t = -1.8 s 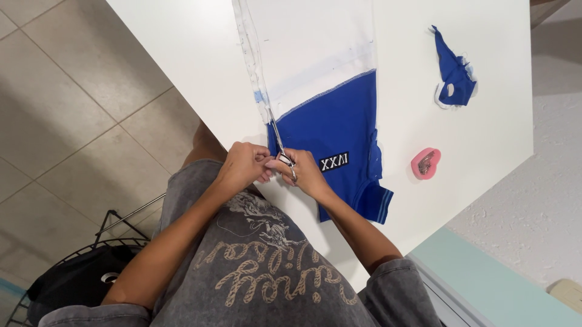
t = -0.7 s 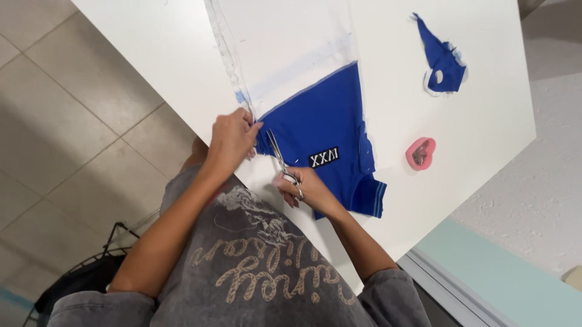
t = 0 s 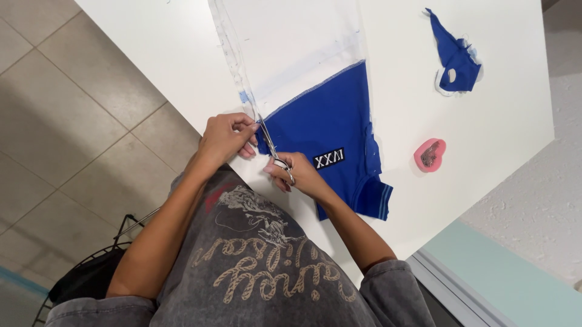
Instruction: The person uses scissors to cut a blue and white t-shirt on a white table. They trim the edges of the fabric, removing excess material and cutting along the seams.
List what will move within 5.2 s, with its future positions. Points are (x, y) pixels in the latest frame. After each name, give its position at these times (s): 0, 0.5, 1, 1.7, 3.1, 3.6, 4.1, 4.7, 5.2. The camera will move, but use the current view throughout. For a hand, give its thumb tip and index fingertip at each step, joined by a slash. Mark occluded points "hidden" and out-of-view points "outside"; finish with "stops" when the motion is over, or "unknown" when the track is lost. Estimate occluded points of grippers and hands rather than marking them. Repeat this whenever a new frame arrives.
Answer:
large silver scissors: (274, 154) (272, 151) (270, 151) (268, 137) (262, 122) (262, 114) (257, 96) (255, 82) (251, 73)
blue and white t-shirt: (309, 94) (308, 92) (307, 93) (307, 91) (307, 87) (306, 84) (307, 80) (306, 71) (304, 63)
left hand: (253, 130)/(259, 132) (255, 130)/(261, 131) (254, 131)/(261, 133) (255, 133)/(261, 134) (257, 139)/(262, 142) (255, 142)/(262, 145) (257, 146)/(262, 147) (254, 152)/(262, 153) (256, 157)/(256, 160)
right hand: (261, 168)/(269, 177) (256, 168)/(269, 174) (254, 167)/(267, 174) (254, 152)/(266, 162) (248, 138)/(263, 148) (248, 128)/(263, 140) (241, 109)/(257, 123) (238, 96)/(253, 110) (235, 90)/(251, 102)

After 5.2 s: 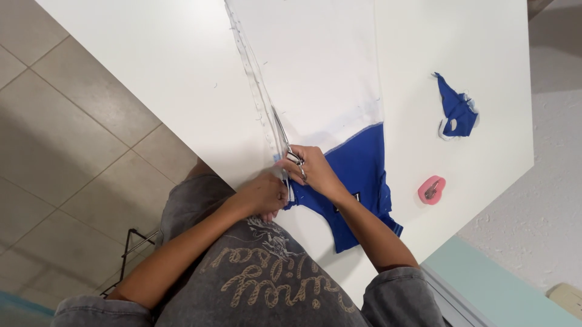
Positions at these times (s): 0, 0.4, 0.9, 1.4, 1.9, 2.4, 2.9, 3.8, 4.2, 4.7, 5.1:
large silver scissors: (288, 146) (287, 140) (285, 141) (285, 123) (283, 115) (278, 106) (274, 96) (263, 74) (261, 64) (256, 54) (254, 49)
blue and white t-shirt: (327, 123) (322, 117) (315, 89) (316, 87) (316, 83) (316, 80) (316, 82) (314, 80) (316, 80) stops
left hand: (286, 209)/(284, 210) (284, 206)/(280, 201) (275, 111)/(269, 119) (270, 112)/(271, 124) (268, 113)/(271, 123) (265, 116)/(271, 127) (264, 118)/(270, 121) (262, 125)/(270, 131) (263, 129)/(269, 136) (265, 133)/(266, 146) (265, 137)/(263, 150)
right hand: (275, 162)/(288, 171) (271, 155)/(289, 164) (272, 157)/(284, 164) (269, 143)/(284, 151) (265, 136)/(282, 142) (264, 127)/(282, 132) (259, 113)/(276, 122) (248, 91)/(263, 102) (244, 84)/(260, 92) (238, 72)/(256, 82) (235, 67)/(252, 77)

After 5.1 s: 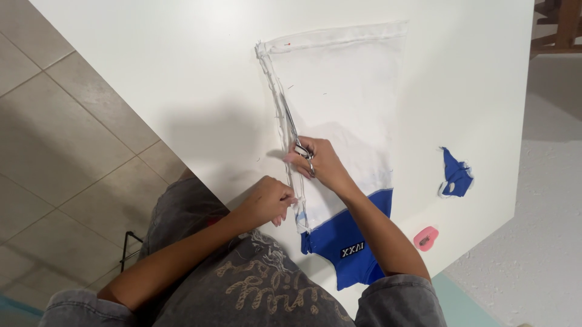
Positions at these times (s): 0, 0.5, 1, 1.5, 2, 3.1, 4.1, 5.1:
large silver scissors: (297, 140) (295, 126) (292, 115) (290, 105) (288, 98) (280, 88) (277, 82) (383, 326)
blue and white t-shirt: (345, 155) (350, 153) (352, 150) (354, 148) (358, 144) (354, 139) (337, 131) (338, 196)
narrow white fabric strip: (294, 194) (292, 191) (290, 185) (288, 178) (289, 176) (283, 176) (281, 165) (568, 241)
left hand: (292, 203)/(289, 214) (292, 204)/(291, 214) (293, 207)/(287, 220) (293, 210)/(289, 220) (294, 210)/(287, 221) (293, 212)/(277, 225) (291, 212)/(274, 220) (580, 253)/(570, 252)
right hand: (279, 156)/(292, 162) (278, 142)/(289, 148) (274, 134)/(287, 139) (272, 126)/(285, 131) (270, 115)/(283, 122) (267, 103)/(277, 118) (265, 104)/(295, 107) (379, 317)/(373, 314)

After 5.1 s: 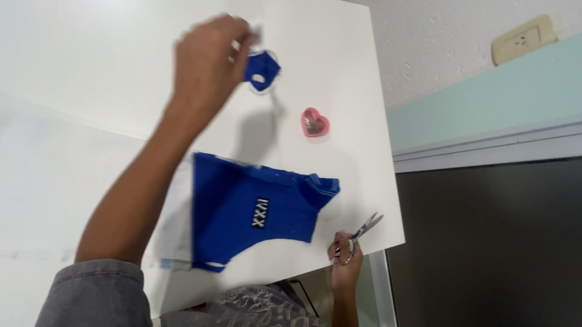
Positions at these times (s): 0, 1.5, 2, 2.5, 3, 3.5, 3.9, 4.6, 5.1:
large silver scissors: (356, 236) (368, 233) (279, 219) (265, 226) (207, 220) (210, 217) (245, 243) (243, 272) (249, 261)
blue and white t-shirt: (182, 211) (182, 211) (185, 199) (192, 199) (198, 193) (218, 194) (218, 194) (219, 184) (227, 179)
small pale tailor's chalk: (258, 78) (283, 120) (293, 118) stops
narrow white fabric strip: (254, 36) (214, 68) stops
left hand: (249, 36)/(245, 45) (291, 119)/(287, 107) (47, 180)/(21, 161) outside outside outside (141, 283)/(116, 273) (212, 281)/(193, 275) (216, 268)/(215, 275)
right hand: (343, 234)/(338, 238) (354, 231)/(356, 243) (273, 231)/(278, 211) (249, 228)/(257, 207) (192, 227)/(200, 205) (192, 229)/(201, 209) (241, 265)/(240, 249) (251, 290)/(251, 284) (255, 280)/(253, 275)

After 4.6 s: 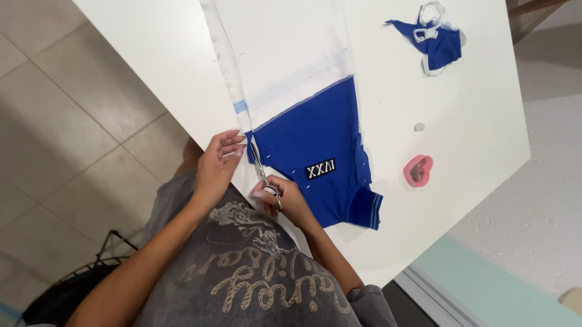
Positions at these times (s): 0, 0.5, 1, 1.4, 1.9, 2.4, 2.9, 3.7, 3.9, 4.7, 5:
large silver scissors: (263, 174) (279, 173) (261, 154) (258, 155) (258, 153) (257, 151) (257, 151) (255, 141) (256, 139) (254, 130) (252, 122)
blue and white t-shirt: (296, 102) (303, 106) (310, 108) (313, 114) (313, 114) (313, 116) (313, 117) (314, 114) stops
left hand: (241, 151)/(233, 130) (250, 147)/(242, 151) (245, 151)/(247, 154) (245, 153)/(247, 155) (247, 153)/(249, 154) (246, 155)/(249, 156) (246, 156)/(248, 158) (246, 160)/(247, 161) (246, 160)/(248, 159) (246, 164)/(245, 164) (245, 164)/(246, 165)
right hand: (254, 193)/(256, 189) (269, 191)/(267, 185) (247, 168)/(252, 169) (241, 170)/(250, 173) (239, 167)/(250, 171) (238, 167)/(252, 174) (237, 168)/(254, 174) (236, 156)/(253, 165) (239, 154)/(256, 162) (236, 146)/(253, 155) (234, 141)/(253, 151)

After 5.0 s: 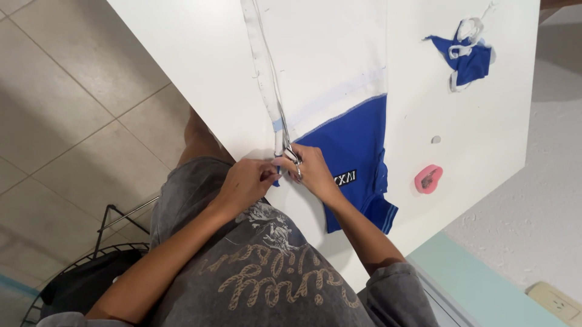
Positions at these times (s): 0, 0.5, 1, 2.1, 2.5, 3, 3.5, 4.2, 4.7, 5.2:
large silver scissors: (288, 142) (288, 133) (286, 122) (284, 94) (282, 84) (282, 78) (282, 76) (277, 59) (274, 50) (268, 30)
blue and white t-shirt: (332, 112) (332, 110) (331, 106) (326, 86) (327, 81) (325, 75) (322, 37) (321, 43) (323, 36) (325, 33)
left hand: (276, 178)/(275, 178) (276, 180)/(275, 180) (276, 180)/(273, 180) (273, 187)/(263, 185) (275, 186)/(271, 182) (276, 173)/(267, 172) (255, 88)/(266, 72) (253, 101)/(264, 91) (252, 100)/(266, 90) (247, 98)/(269, 93)
right hand: (271, 161)/(288, 170) (272, 152)/(288, 163) (268, 139)/(285, 151) (266, 114)/(285, 123) (263, 102)/(284, 112) (264, 97)/(285, 106) (262, 97)/(282, 101) (257, 80)/(278, 88) (254, 70)/(274, 78) (247, 51)/(267, 60)

